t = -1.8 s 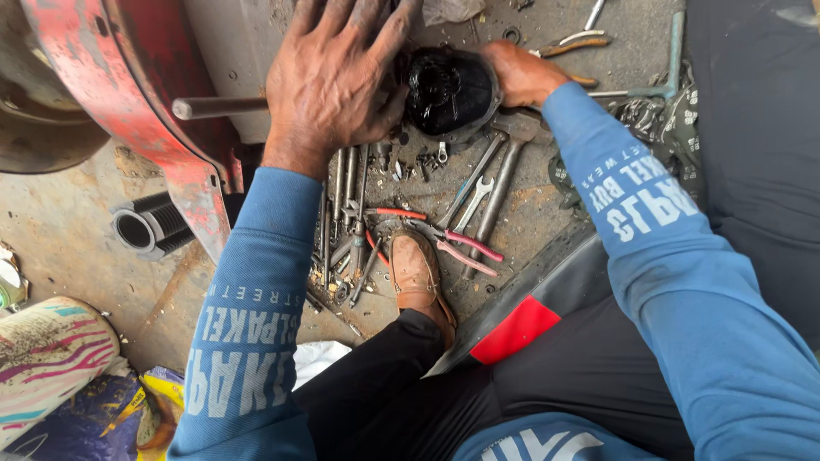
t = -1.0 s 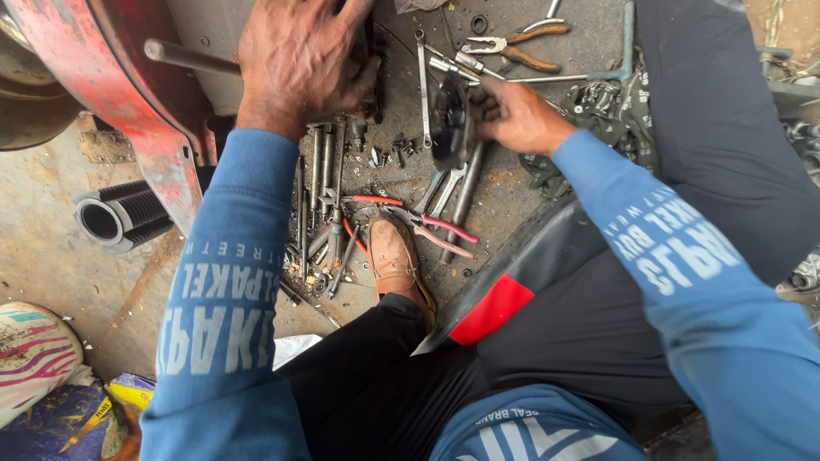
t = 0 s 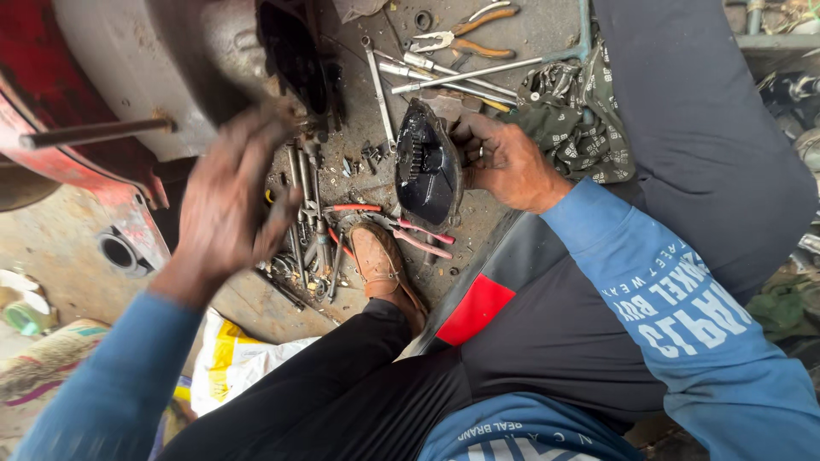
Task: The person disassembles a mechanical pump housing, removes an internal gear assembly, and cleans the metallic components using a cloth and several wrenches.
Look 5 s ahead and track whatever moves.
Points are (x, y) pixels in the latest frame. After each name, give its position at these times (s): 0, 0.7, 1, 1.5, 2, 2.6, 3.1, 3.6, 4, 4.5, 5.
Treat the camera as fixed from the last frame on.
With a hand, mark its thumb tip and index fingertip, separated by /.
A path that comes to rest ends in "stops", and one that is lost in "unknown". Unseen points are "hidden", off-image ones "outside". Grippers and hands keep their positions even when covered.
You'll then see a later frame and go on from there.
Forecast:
oval metal gear cover with gear: (427, 163) (446, 134) (447, 126) (447, 131) (446, 136) (493, 92) (547, 55) (556, 69) (502, 105) (501, 111) (518, 121)
left hand: (295, 191)/(287, 125) (266, 260)/(244, 209) (274, 249)/(251, 197) (289, 243)/(264, 197) (295, 248)/(273, 201) (280, 313)/(257, 253) (293, 342)/(261, 276) (292, 346)/(264, 278) (306, 333)/(283, 267) (310, 325)/(290, 256) (324, 315)/(315, 249)
right hand: (456, 181)/(446, 152) (466, 131)/(449, 107) (469, 119)/(451, 107) (472, 129)/(462, 125) (468, 126)/(448, 122) (521, 66)/(489, 63) (574, 10)/(523, 19) (598, 21)/(538, 33) (546, 94)/(498, 47) (529, 86)/(500, 57) (551, 105)/(483, 70)

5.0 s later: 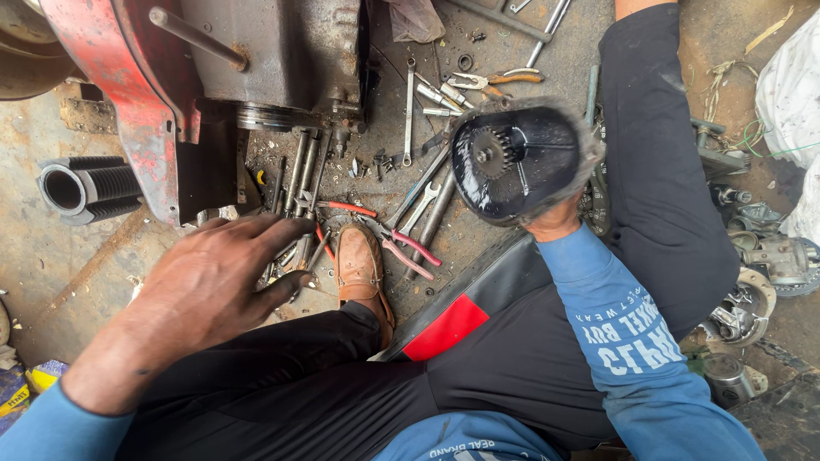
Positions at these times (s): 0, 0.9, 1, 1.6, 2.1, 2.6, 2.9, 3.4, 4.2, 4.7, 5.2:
oval metal gear cover with gear: (523, 163) (524, 189) (519, 189) (488, 193) (470, 193) (505, 190) (516, 191) (520, 182) (504, 180) (464, 189) (458, 191)
left hand: (295, 285)/(307, 217) (470, 224)/(475, 153) (470, 219)/(469, 151) (445, 222)/(457, 138) (457, 194)/(431, 165) (458, 224)/(458, 142) (471, 225)/(457, 139) (427, 193)/(410, 173) (447, 207)/(443, 196) (429, 211)/(422, 200) (429, 216)/(419, 205)
right hand: (557, 155)/(503, 117) (522, 166)/(472, 139) (522, 168)/(473, 141) (513, 187)/(486, 152) (511, 183)/(488, 169) (512, 189)/(489, 134) (510, 176)/(483, 134) (517, 165)/(489, 137) (503, 156)/(477, 152) (521, 178)/(536, 135) (460, 202)/(484, 142)

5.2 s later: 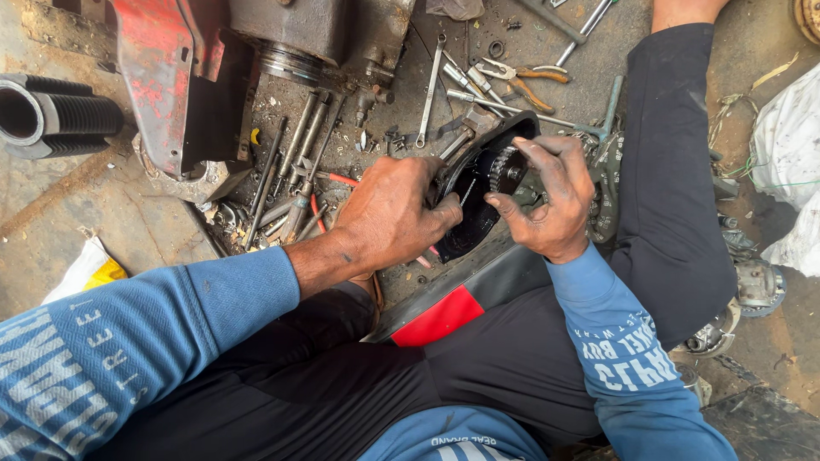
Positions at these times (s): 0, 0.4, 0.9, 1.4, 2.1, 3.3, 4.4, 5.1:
oval metal gear cover with gear: (484, 186) (478, 183) (482, 188) (397, 196) (344, 169) (366, 173) stops
dark green patterned cloth: (603, 190) (603, 190) (603, 190) (603, 190) (603, 190) (532, 159) (409, 150) (420, 148)
left hand: (451, 207)/(437, 192) (448, 203)/(431, 194) (445, 208)/(433, 191) (353, 208)/(347, 190) (322, 199)/(315, 187) (355, 210)/(339, 197) (349, 203)/(338, 197) (345, 205)/(333, 189)
right hand: (481, 197)/(519, 140) (487, 199)/(517, 138) (476, 201)/(515, 141) (567, 122)/(593, 90) (515, 119)/(532, 99) (540, 168)/(556, 155) (369, 179)/(355, 167) (387, 163)/(362, 155)

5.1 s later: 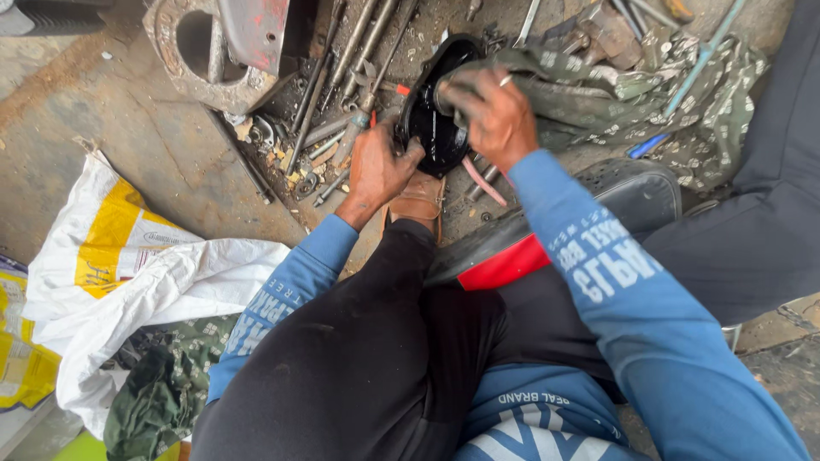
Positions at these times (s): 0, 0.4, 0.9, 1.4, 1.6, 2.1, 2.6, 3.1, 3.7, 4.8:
dark green patterned cloth: (628, 100) (634, 102) (647, 104) (635, 105) (633, 105) (639, 109) (645, 114) (658, 104) (711, 119) (757, 116)
left hand: (417, 144)/(400, 122) (408, 145)/(393, 121) (411, 145)/(393, 118) (405, 130)/(395, 121) (401, 133)/(394, 120) (396, 138)/(398, 127) (395, 138)/(396, 125) (378, 134)/(374, 119) (418, 205)/(447, 132) (722, 47)/(709, 18)
right hand: (480, 99)/(453, 85) (484, 112)/(460, 94) (470, 89)/(452, 74) (473, 122)/(454, 104) (480, 125)/(463, 111) (475, 127)/(458, 111) (525, 115)/(523, 101) (601, 144)/(636, 110) (726, 100)/(701, 100) (748, 156)/(693, 111)

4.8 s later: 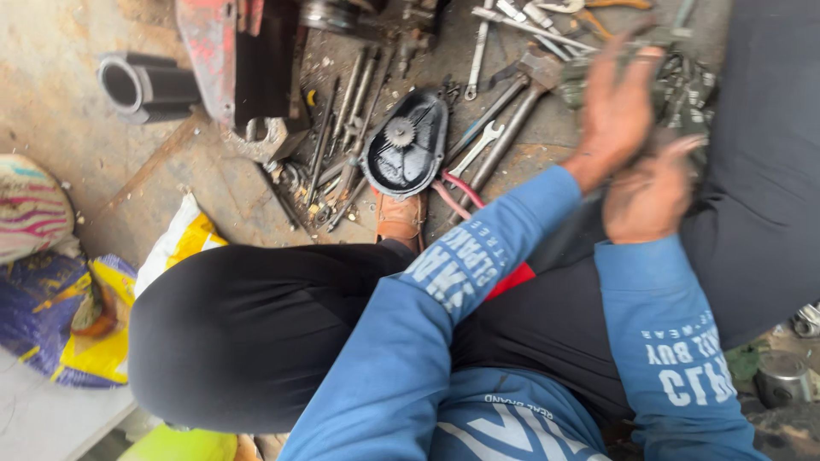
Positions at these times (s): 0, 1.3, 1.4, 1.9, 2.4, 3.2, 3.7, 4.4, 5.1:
oval metal gear cover with gear: (405, 143) (405, 143) (405, 143) (405, 143) (405, 143) (405, 143) (405, 143) (415, 138) (432, 139)
dark green patterned cloth: (653, 96) (689, 94) (673, 97) (698, 86) (678, 44) (672, 92) (653, 73) (685, 71) (685, 71)
left hand: (653, 50)/(644, 30) (654, 145)/(635, 127) (619, 146)/(607, 109) (406, 193)/(408, 122) (324, 172)/(318, 90) (301, 170)/(296, 82) (301, 197)/(309, 152) (386, 162)/(384, 161) (389, 151)/(383, 142)
right hand: (699, 139)/(656, 111) (714, 82)/(719, 63) (713, 75)/(712, 64) (729, 44)/(782, 34) (734, 28)/outside (654, 124)/(679, 111) (626, 112)/(680, 108) (576, 129)/(602, 109) (526, 136)/(524, 126)

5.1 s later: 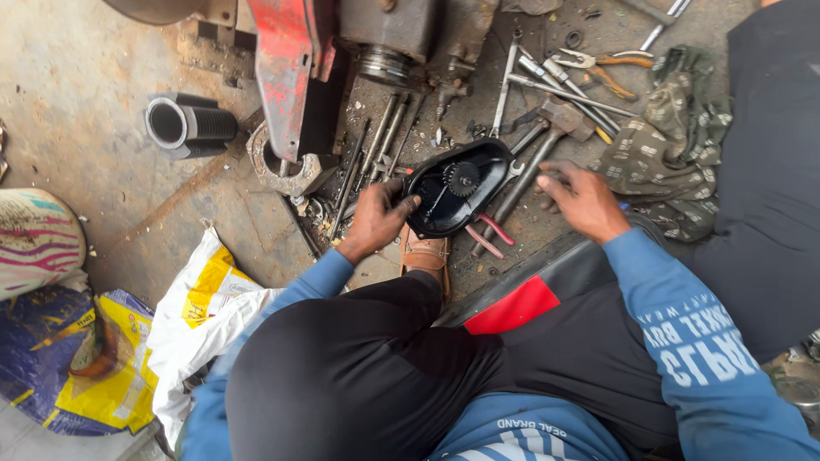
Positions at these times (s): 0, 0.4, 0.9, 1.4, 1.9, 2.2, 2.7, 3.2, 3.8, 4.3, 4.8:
oval metal gear cover with gear: (457, 187) (496, 172) (511, 151) (521, 151) (519, 149) (520, 149) (523, 163) (507, 177) (496, 194) (496, 191) (514, 138)
left hand: (418, 199)/(411, 191) (456, 178)/(464, 151) (452, 198)/(492, 178) (449, 200)/(477, 182) (450, 192)/(465, 183) (452, 194)/(469, 186) (458, 191)/(483, 175) (454, 169)/(461, 149) (455, 191)/(451, 150) (457, 187)/(455, 170) (453, 153)/(456, 133)
right hand: (542, 183)/(538, 173) (558, 174)/(544, 177) (590, 172)/(589, 126) (601, 172)/(609, 124) (600, 175)/(611, 127) (602, 176)/(613, 128) (617, 167)/(598, 138) (629, 153)/(581, 163) (613, 156)/(559, 167) (599, 146)/(554, 155) (608, 114)/(586, 119)

